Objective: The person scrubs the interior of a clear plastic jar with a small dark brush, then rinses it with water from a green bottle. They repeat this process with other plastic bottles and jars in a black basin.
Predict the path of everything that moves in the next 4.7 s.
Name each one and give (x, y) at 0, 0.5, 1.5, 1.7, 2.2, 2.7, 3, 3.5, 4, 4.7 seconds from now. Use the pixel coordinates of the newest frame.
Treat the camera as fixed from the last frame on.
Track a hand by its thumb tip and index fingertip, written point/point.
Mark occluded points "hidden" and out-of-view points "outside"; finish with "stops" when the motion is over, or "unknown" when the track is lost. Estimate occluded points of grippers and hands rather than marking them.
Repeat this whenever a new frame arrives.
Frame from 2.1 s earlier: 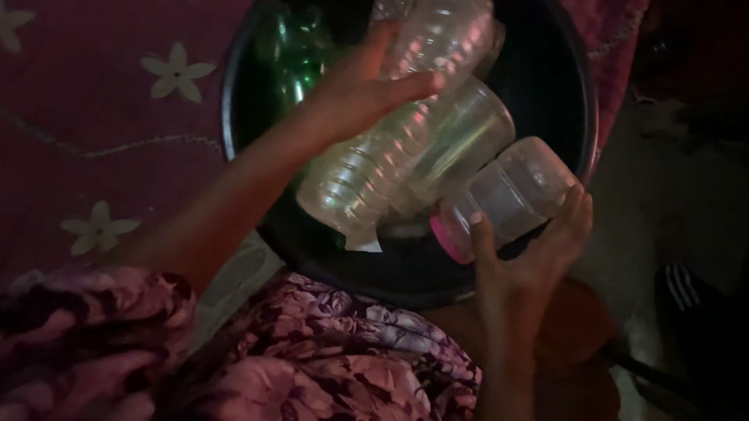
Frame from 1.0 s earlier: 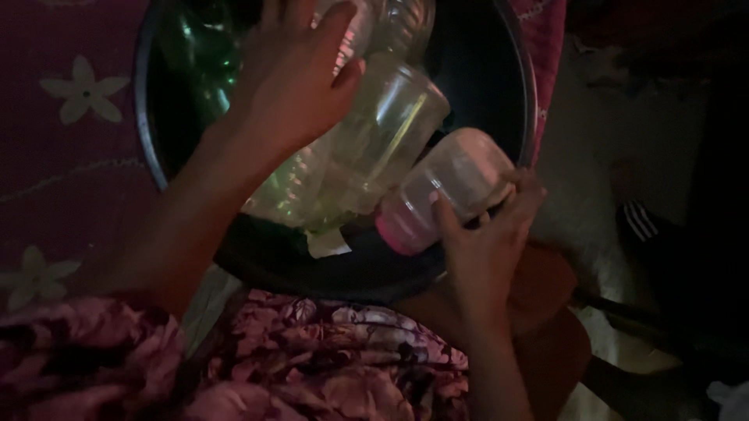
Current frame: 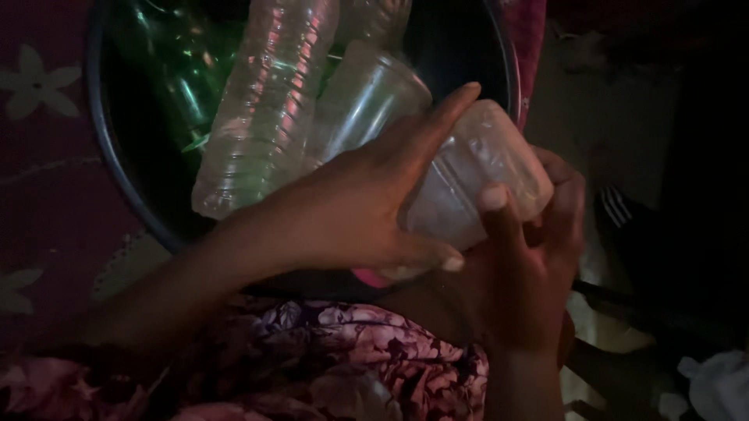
clear plastic jar with pink lid: (462, 187) (337, 82) (362, 93) (378, 118) (363, 108) (288, 146) stops
clear lidless plastic jar: (369, 105) (404, 127) (468, 131) (495, 135) (506, 109) (414, 70) (382, 63) (295, 30) outside (484, 17)
tall ribbed clear plastic bottle: (269, 94) (269, 94) (269, 94) (269, 94) (269, 94) (269, 94) (269, 94) (393, 144) (431, 141) (512, 137)
left hand: (468, 277)/(472, 81) (328, 13)/outside (347, 71)/(330, 3) (381, 113)/(324, 20) (326, 78)/(308, 14) (371, 105)/outside (405, 119)/outside outside outside (525, 9)/outside
right hand: (499, 190)/(529, 157) (359, 174)/(449, 106) (486, 206)/(497, 162) (513, 224)/(519, 173) (517, 214)/(530, 169) (457, 178)/(514, 130) (462, 202)/(483, 159) (332, 209)/(424, 158) (420, 191)/(464, 157) (491, 211)/(567, 150)

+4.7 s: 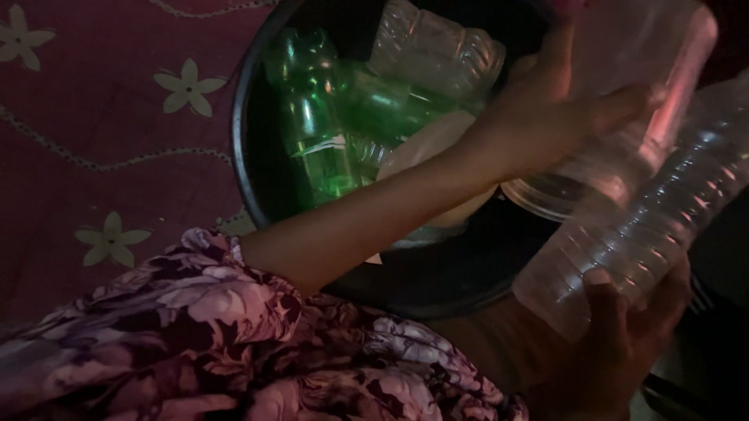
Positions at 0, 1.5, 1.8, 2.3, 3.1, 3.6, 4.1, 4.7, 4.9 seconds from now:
clear plastic jar with pink lid: (435, 170) (435, 170) (435, 170) (435, 170) (397, 250) (387, 241) (437, 247) (456, 268) (537, 285)
clear lidless plastic jar: (614, 105) hidden (507, 216) (554, 188) (507, 198) stops
tall ribbed clear plastic bottle: (650, 213) (515, 118) (489, 107) (478, 102) (424, 159) (414, 143) (426, 161) (434, 145) (428, 157)
left hand: (653, 105)/outside (550, 62)/outside (522, 34)/outside (519, 19)/(523, 17) (446, 124)/(425, 92) (432, 109)/(437, 113) (436, 108)/(446, 127) (420, 81)/(453, 104) (426, 114)/(436, 98)
right hand: (592, 271)/(671, 230) (449, 247)/(526, 208) (465, 242)/(540, 203) (548, 255)/(586, 238) (407, 285)/(437, 203) (366, 283)/(396, 203) (500, 248)/(517, 227) (451, 286)/(514, 224) (511, 258)/(568, 203)

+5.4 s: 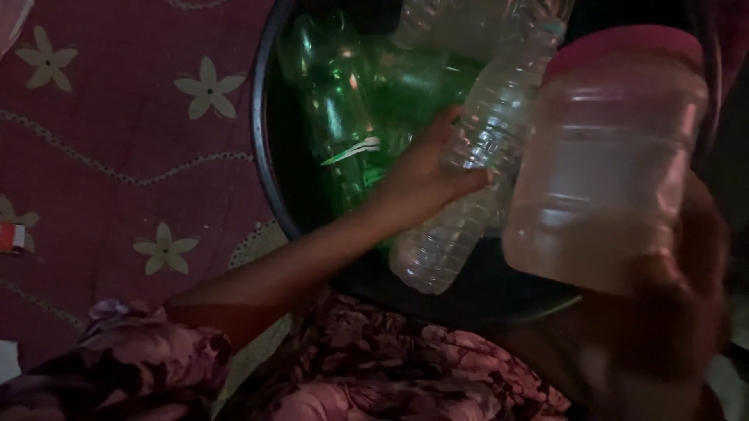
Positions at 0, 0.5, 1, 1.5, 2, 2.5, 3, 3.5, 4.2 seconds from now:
clear plastic jar with pink lid: (609, 161) (526, 133) (447, 93) (458, 118) (481, 154) (469, 116) (450, 107) (480, 148) (535, 199)
clear lidless plastic jar: (568, 185) (568, 185) (568, 185) (568, 185) (568, 185) (568, 185) (591, 200) (634, 206) (592, 168)
tall ribbed clear plastic bottle: (480, 152) (441, 257) (493, 158) (603, 179) (639, 180) (569, 151) (546, 141) (638, 98) outside
left hand: (491, 178)/(459, 101) (511, 141)/(456, 59) (448, 102)/(388, 16) (461, 121)/(421, 37) (494, 177)/(445, 87) (469, 129)/(432, 50) (459, 116)/(392, 46) (495, 172)/(442, 87) (468, 104)/(458, 78)
right hand: (651, 243)/(672, 171) (560, 227)/(624, 167) (416, 235)/(516, 168) (544, 247)/(642, 172) (586, 246)/(693, 152) (561, 231)/(643, 162) (551, 258)/(651, 197) (566, 244)/(652, 187) (576, 233)/(601, 184)

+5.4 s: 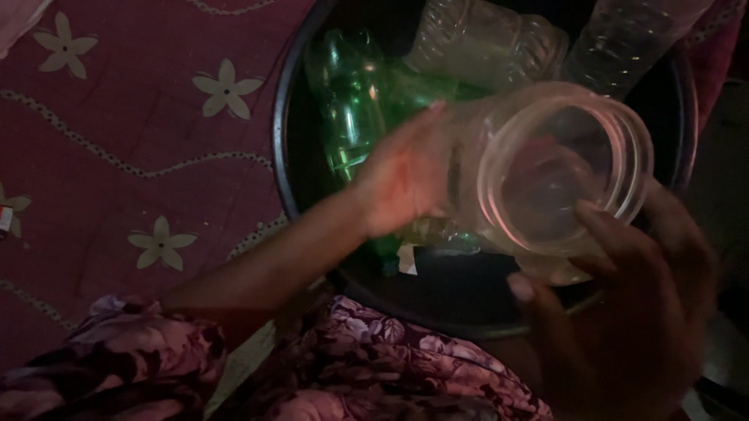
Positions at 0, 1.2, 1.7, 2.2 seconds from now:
clear lidless plastic jar: (541, 170) (562, 166) (548, 172) (536, 176)
left hand: (431, 97)/(469, 120) (432, 134)/(451, 91) (417, 111)/(445, 90) (409, 108)/(416, 98)
right hand: (516, 270)/(588, 211) (629, 267)/(626, 241) (617, 260)/(616, 257) unknown

